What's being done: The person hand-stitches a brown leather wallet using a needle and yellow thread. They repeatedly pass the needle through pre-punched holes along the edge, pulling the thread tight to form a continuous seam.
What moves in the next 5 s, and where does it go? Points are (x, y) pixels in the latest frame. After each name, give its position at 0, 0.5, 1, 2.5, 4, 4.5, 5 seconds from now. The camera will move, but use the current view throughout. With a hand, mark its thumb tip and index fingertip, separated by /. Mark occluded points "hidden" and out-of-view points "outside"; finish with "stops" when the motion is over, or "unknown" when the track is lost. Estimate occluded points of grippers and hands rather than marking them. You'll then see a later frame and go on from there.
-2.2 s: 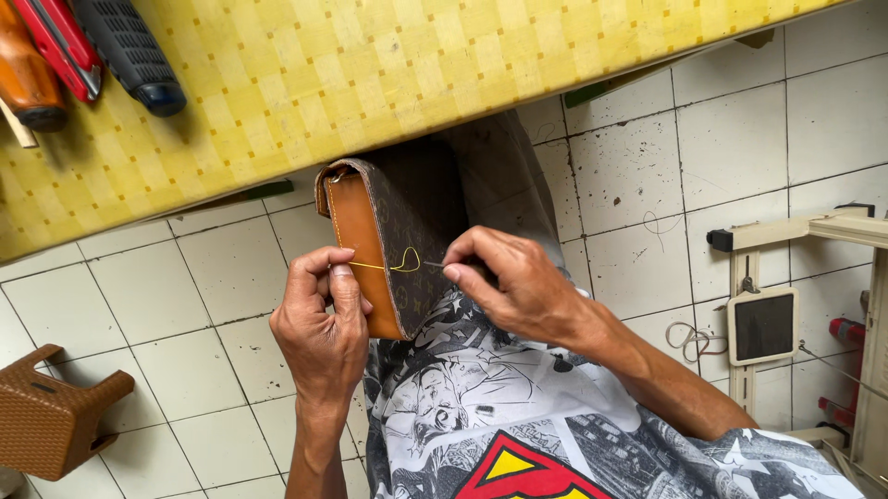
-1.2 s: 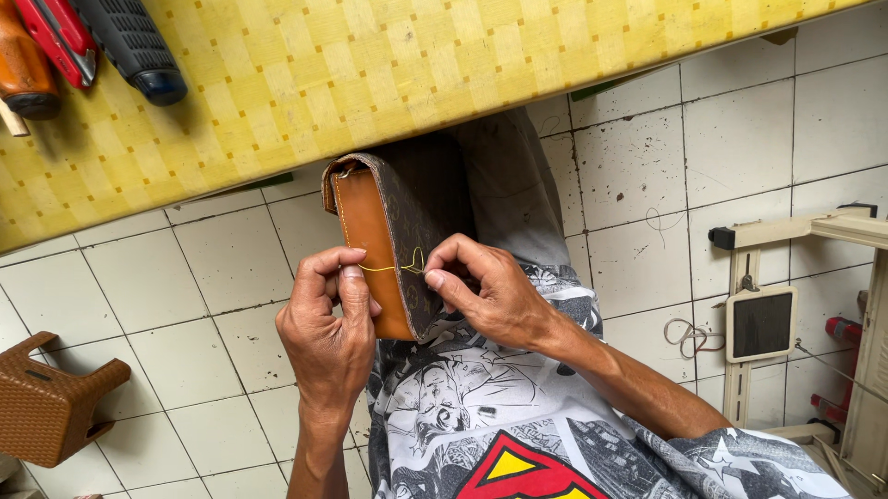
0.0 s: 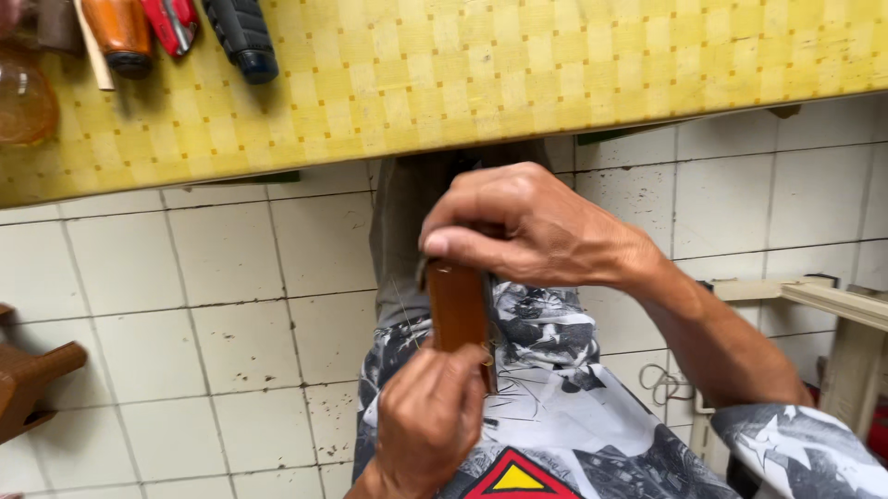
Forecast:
brown leather wallet: (459, 305) (494, 288) (508, 296) (467, 276) (403, 277) (397, 274) (398, 269)
stitching awl needle: (590, 265) (500, 303) (484, 284) (527, 249) (454, 289) (444, 297) (440, 288)
yellow thread: (420, 302) (454, 339) (460, 338) (419, 326) (401, 307) (393, 303) (381, 300)
left hand: (467, 363)/(479, 350) (542, 397)/(555, 401) (550, 398)/(567, 398) (483, 384)/(499, 377) (420, 329)/(393, 271) (394, 311)/(368, 302) (355, 303)/(357, 326)
right hand: (436, 244)/(425, 243) (490, 328)/(554, 299) (486, 286)/(524, 271) (493, 306)/(463, 248) (436, 305)/(433, 272) (438, 309)/(426, 293) (437, 296)/(435, 289)

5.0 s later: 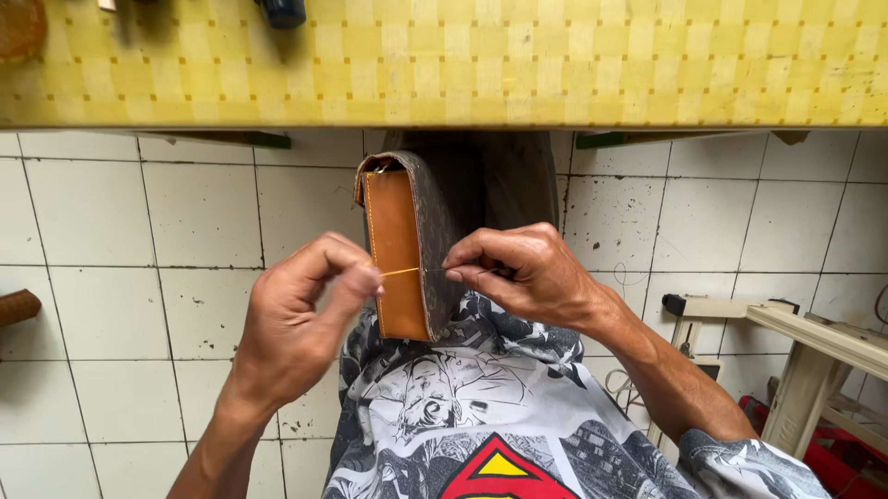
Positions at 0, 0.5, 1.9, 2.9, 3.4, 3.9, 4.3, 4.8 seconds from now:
brown leather wallet: (413, 243) (405, 240) (478, 228) (420, 234) (418, 225) (415, 224) (417, 214) (412, 217)
stitching awl needle: (455, 268) (464, 262) (528, 257) (458, 262) (474, 246) (471, 244) (468, 239) (529, 176)
yellow thread: (400, 272) (379, 277) (489, 257) (409, 267) (408, 250) (413, 250) (417, 244) (407, 249)
left hand: (373, 272)/(371, 296) (402, 279)/(382, 257) (475, 259)/(482, 260) (393, 282)/(380, 286) (408, 259)/(399, 228) (411, 252)/(409, 231) (402, 239)/(419, 225) (404, 250)/(404, 225)
right hand: (451, 275)/(450, 268) (433, 268)/(435, 271) (527, 255)/(513, 255) (460, 271)/(456, 258) (451, 250)/(454, 243) (453, 245)/(452, 242) (448, 234)/(439, 234) outside

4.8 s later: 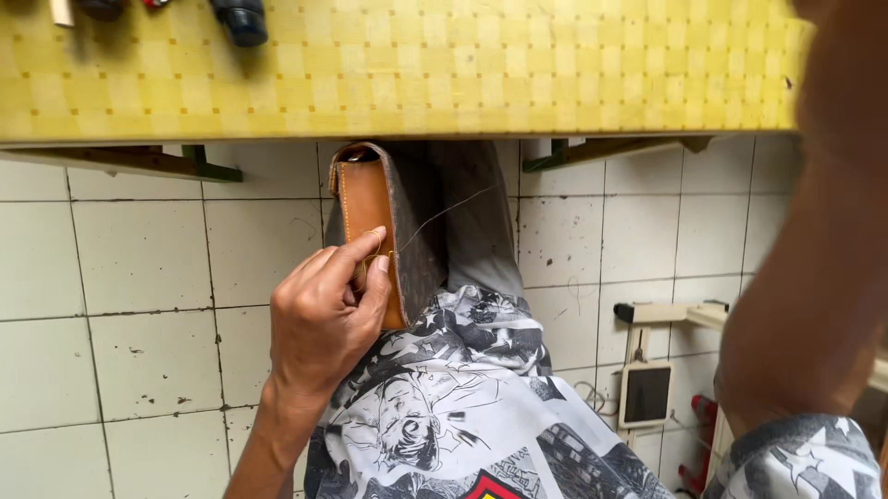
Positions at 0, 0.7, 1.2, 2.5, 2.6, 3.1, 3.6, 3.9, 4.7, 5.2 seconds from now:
brown leather wallet: (386, 229) (386, 241) (399, 244) (370, 240) (371, 241) (367, 239) (365, 242) (395, 268) (470, 264) (464, 261)
stitching awl needle: (491, 183) (585, 70) hidden (407, 273) (383, 268) (354, 269) (352, 269) (428, 296) (517, 308) (508, 306)
yellow thread: (384, 255) (358, 254) (382, 258) (317, 265) (318, 268) stops
left hand: (381, 257)/(380, 233) (363, 271)/(335, 233) (388, 273)/(362, 232) (344, 281)/(325, 235) (344, 283)/(327, 237) (335, 286)/(321, 241) (338, 288)/(324, 242) (398, 306)/(397, 266) (481, 315)/(473, 286) (469, 314)/(465, 286)
right hand: outside (518, 59)/outside outside (430, 293)/(411, 272) (409, 285)/(389, 262) (380, 285)/(358, 266) (378, 285)/(358, 267) (452, 309)/(428, 290) (516, 316)/(515, 310) (505, 313)/(505, 305)

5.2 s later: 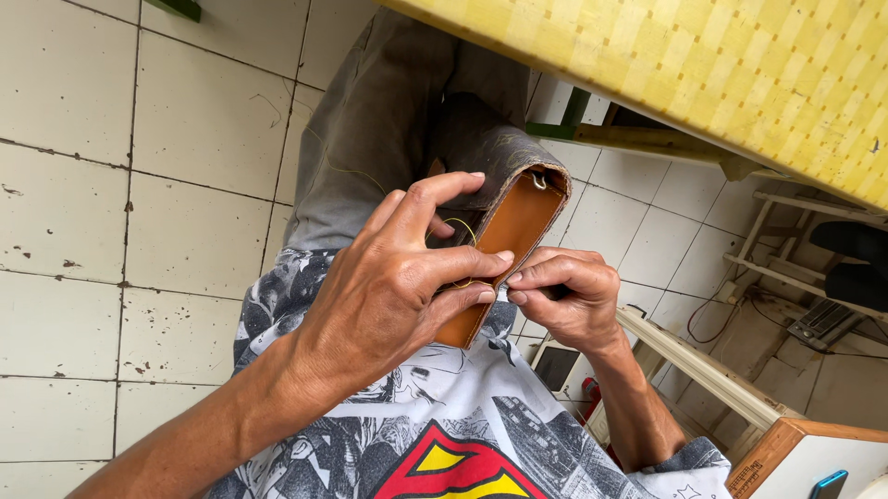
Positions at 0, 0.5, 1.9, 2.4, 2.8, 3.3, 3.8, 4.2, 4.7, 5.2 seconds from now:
brown leather wallet: (497, 225) (492, 224) (474, 212) (480, 204) (476, 201) (482, 208) (501, 203) (468, 199) (395, 167) (398, 165)
stitching awl needle: (516, 284) (509, 282) (516, 256) (512, 251) (510, 251) (500, 257) (517, 274) (498, 241) (464, 196) (520, 216)
yellow thread: (465, 236) (465, 236) (463, 274) (483, 250) (484, 248) (483, 256) (507, 273) (478, 244) (410, 191) (403, 188)
left hand: (491, 292)/(501, 260) (486, 290)/(497, 261) (428, 305)/(415, 292) (472, 255)/(472, 236) (466, 255)/(463, 252) (459, 264)/(464, 254) (484, 277)/(464, 287) (461, 243)/(464, 245) (350, 178)/(370, 174) (347, 175)/(363, 168)
right hand: (510, 291)/(514, 283) (504, 293)/(508, 283) (505, 273)/(505, 252) (505, 263)/(507, 250) (499, 264)/(502, 256) (505, 265)/(510, 264) (519, 277)/(525, 280) (508, 249)/(492, 242) (478, 211)/(463, 196) (527, 232)/(526, 209)

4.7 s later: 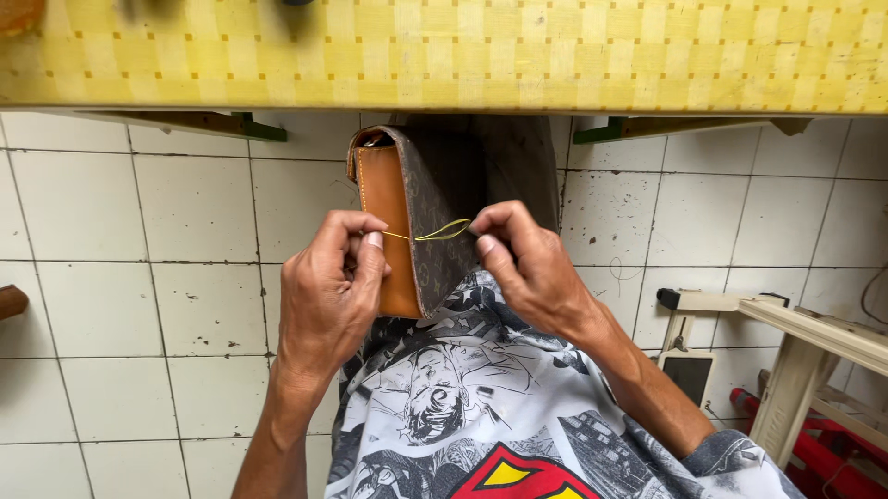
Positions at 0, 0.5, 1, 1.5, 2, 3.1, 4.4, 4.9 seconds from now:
stitching awl needle: (475, 227) (535, 231) (452, 248) (447, 248) (652, 219) (478, 233) (389, 197) (425, 212)
yellow thread: (427, 234) (417, 236) (418, 242) (416, 240) (422, 237) (405, 240) (331, 237) (345, 264)
left hand: (372, 237)/(385, 231) (372, 235)/(383, 227) (380, 236)/(390, 231) (375, 236)/(384, 231) (370, 233)/(380, 228) (352, 246)/(363, 249) (201, 162)/(215, 191) (335, 227)/(301, 177)
right hand: (489, 236)/(475, 227) (546, 243)/(537, 224) (464, 263)/(458, 250) (456, 261)/(452, 248) (633, 224)/(608, 237) (456, 248)/(458, 248) (410, 194)/(425, 186) (430, 204)/(443, 210)

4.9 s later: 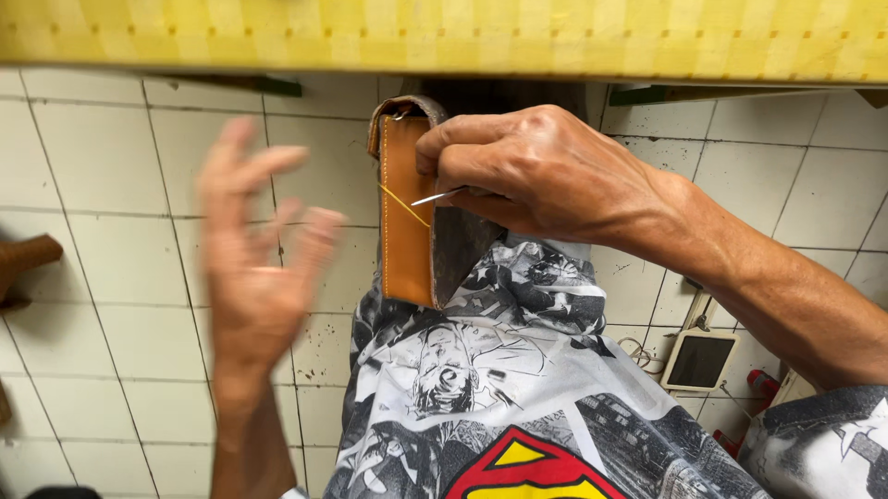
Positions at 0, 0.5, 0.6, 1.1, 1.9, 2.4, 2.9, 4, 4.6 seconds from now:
brown leather wallet: (423, 215) (408, 212) (405, 211) (401, 209) (401, 213) (522, 240) (550, 226) (533, 217) (492, 221)
stitching awl needle: (437, 197) (473, 234) (530, 231) (471, 245) (383, 256) (581, 285) (602, 272) (574, 257) (536, 247)
yellow thread: (405, 205) (405, 205) (405, 205) (405, 205) (405, 205) (405, 205) (405, 205) (405, 205) (488, 250)
left hand: (336, 212)/(297, 153) (394, 280)/(364, 212) (386, 281)/(359, 215) (369, 276)/(345, 216) (376, 275)/(352, 217) (533, 292)/(538, 246) (557, 282)/(562, 253) (543, 271)/(542, 244) (495, 249)/(468, 252)
right hand: (442, 188)/(458, 195) (473, 257)/(473, 262) (522, 262)/(527, 224) (494, 275)/(475, 241) (411, 279)/(388, 253) (568, 297)/(569, 280) (592, 282)/(598, 271) (582, 265)/(579, 261) (536, 264)/(539, 248)

